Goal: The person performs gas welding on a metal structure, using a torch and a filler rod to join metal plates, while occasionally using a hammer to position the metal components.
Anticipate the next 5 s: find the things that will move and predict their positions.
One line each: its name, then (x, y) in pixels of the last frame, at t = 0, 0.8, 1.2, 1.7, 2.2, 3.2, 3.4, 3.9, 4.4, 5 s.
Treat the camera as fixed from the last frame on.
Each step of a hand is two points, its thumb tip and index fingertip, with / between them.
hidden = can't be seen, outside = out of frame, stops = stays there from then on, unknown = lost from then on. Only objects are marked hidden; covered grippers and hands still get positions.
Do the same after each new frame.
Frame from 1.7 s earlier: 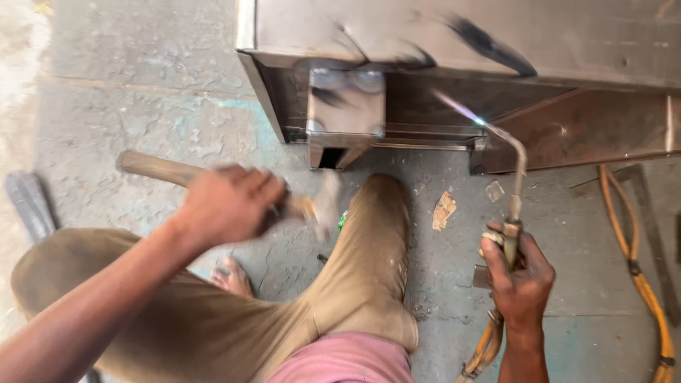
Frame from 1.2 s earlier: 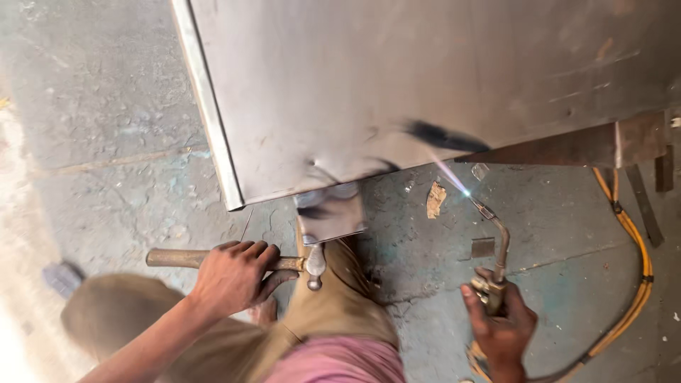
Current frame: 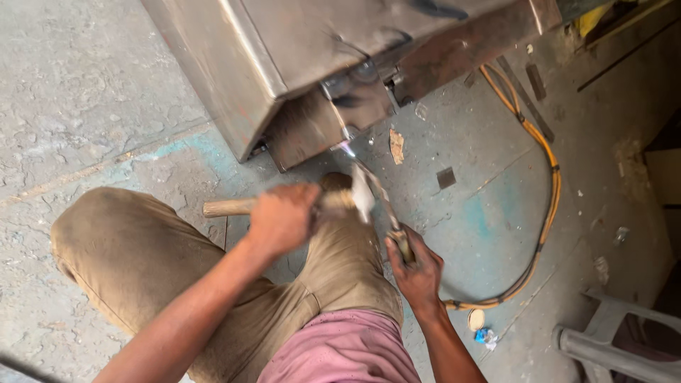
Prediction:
ball-peen hammer with wooden handle: (298, 202) (284, 194) (289, 191) (285, 199) stops
gas welding torch: (394, 223) (466, 228) (393, 222) (390, 220) (384, 217) (388, 215) stops
left hand: (335, 213)/(311, 195) (319, 204)/(292, 188) (331, 198)/(300, 189) stops
right hand: (392, 241)/(400, 226) (441, 240)/(454, 229) (389, 240)/(400, 224) (385, 236)/(393, 223) (378, 234)/(386, 221) stops

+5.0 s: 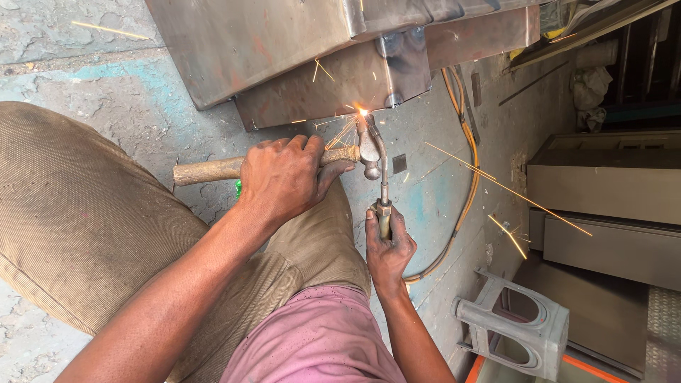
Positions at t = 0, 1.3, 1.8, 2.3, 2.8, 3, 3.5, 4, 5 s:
ball-peen hammer with wooden handle: (289, 163) (288, 162) (292, 164) (295, 166) (313, 162) (334, 182) (329, 168) (274, 164) (274, 164)
gas welding torch: (384, 197) (384, 195) (384, 196) (486, 207) (490, 206) (495, 207) (477, 196) (456, 154) (447, 148)
thin metal filler rod: (179, 185) (179, 185) (179, 185) (179, 185) (179, 185) (179, 185) (179, 185) (179, 185) (190, 146)
left hand: (349, 168)/(311, 156) (348, 169)/(313, 156) (348, 167)/(314, 153) (338, 177)/(306, 162) (347, 186)/(324, 169) (381, 188)/(336, 164) (360, 177)/(323, 163) (182, 165)/(173, 159) (152, 168)/(147, 169)
right hand: (372, 215)/(381, 204) (372, 214)/(382, 204) (374, 215)/(382, 205) (454, 221)/(460, 213) (457, 219)/(462, 212) (461, 219)/(465, 212) (449, 212)/(454, 205) (423, 175)/(432, 172) (428, 171)/(434, 164)

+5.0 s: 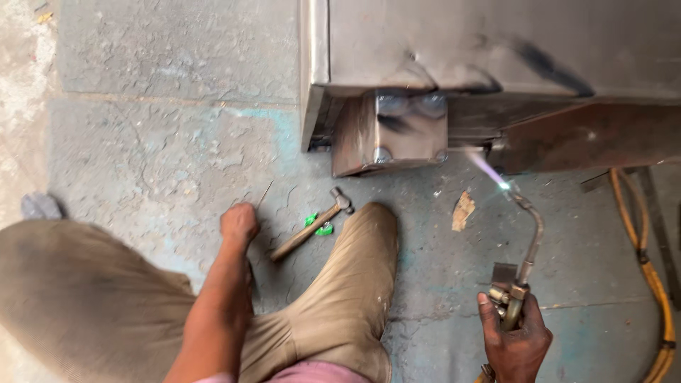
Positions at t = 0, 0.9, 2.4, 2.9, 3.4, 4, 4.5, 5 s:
gas welding torch: (524, 274) (452, 237) (452, 241) (444, 238) stops
thin metal filler rod: (259, 202) (189, 127) (223, 149) (226, 157) stops
left hand: (247, 212)/(246, 212) (264, 142)/(269, 128) (263, 158)/(268, 146) (263, 164)/(267, 151) stops
right hand: (483, 296)/(501, 290) (437, 282)/(456, 264) (427, 293)/(442, 266) (428, 279)/(438, 269) stops

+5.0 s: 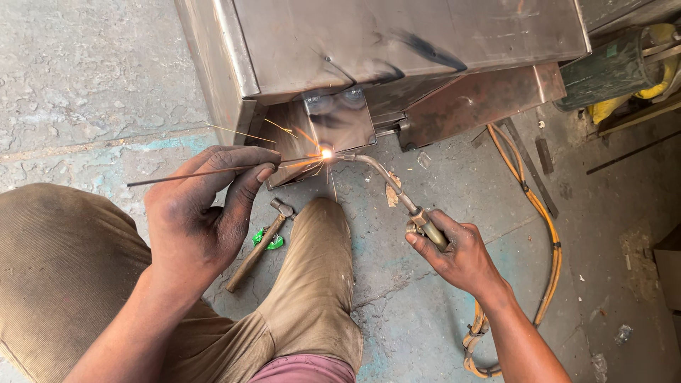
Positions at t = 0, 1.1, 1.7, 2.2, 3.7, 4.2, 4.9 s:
gas welding torch: (409, 204) (404, 212) (388, 229) (386, 232) (381, 234) (383, 236) (314, 318)
thin metal filler rod: (223, 170) (219, 168) (197, 172) (190, 175) (205, 180) (177, 169) (180, 168)
left hand: (264, 170)/(267, 157) (251, 170)/(257, 162) (235, 174)/(233, 156) (229, 177)/(224, 155) (231, 184)/(238, 159) (217, 166)/(217, 145) (195, 136)/(191, 128)
right hand: (408, 238)/(414, 224) (401, 247)/(411, 237) (380, 262)/(394, 252) (376, 265)/(387, 255) (370, 265)/(381, 255) (372, 268)/(382, 260) (365, 357)/(392, 322)

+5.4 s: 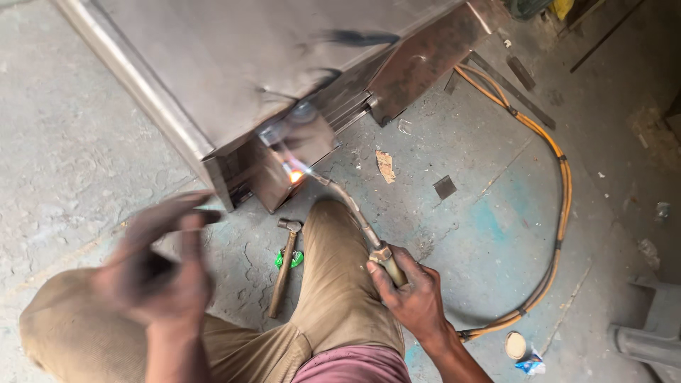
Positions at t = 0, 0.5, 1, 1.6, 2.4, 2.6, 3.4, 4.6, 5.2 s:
gas welding torch: (371, 236) (370, 240) (367, 238) (365, 240) (365, 239) (365, 240) (363, 248) (356, 251) (350, 253)
thin metal filler rod: (176, 232) (188, 248) (209, 248) (198, 255) (200, 244) (203, 243) (209, 240) (226, 253) (203, 235)
left hand: (192, 211)/(189, 204) (224, 221)/(213, 216) (237, 226)/(228, 218) (230, 226)/(219, 221) (228, 227)/(218, 216) (229, 228)/(219, 217) (218, 238)/(211, 229) (241, 241)/(241, 226) (213, 231)/(216, 219)
right hand: (373, 265)/(379, 251) (367, 269)/(376, 256) (363, 269)/(370, 257) (361, 269)/(370, 257) (361, 269)/(371, 255) (362, 270)/(371, 256) (357, 274)/(365, 261) (362, 271)/(360, 266) (353, 275)/(360, 260)

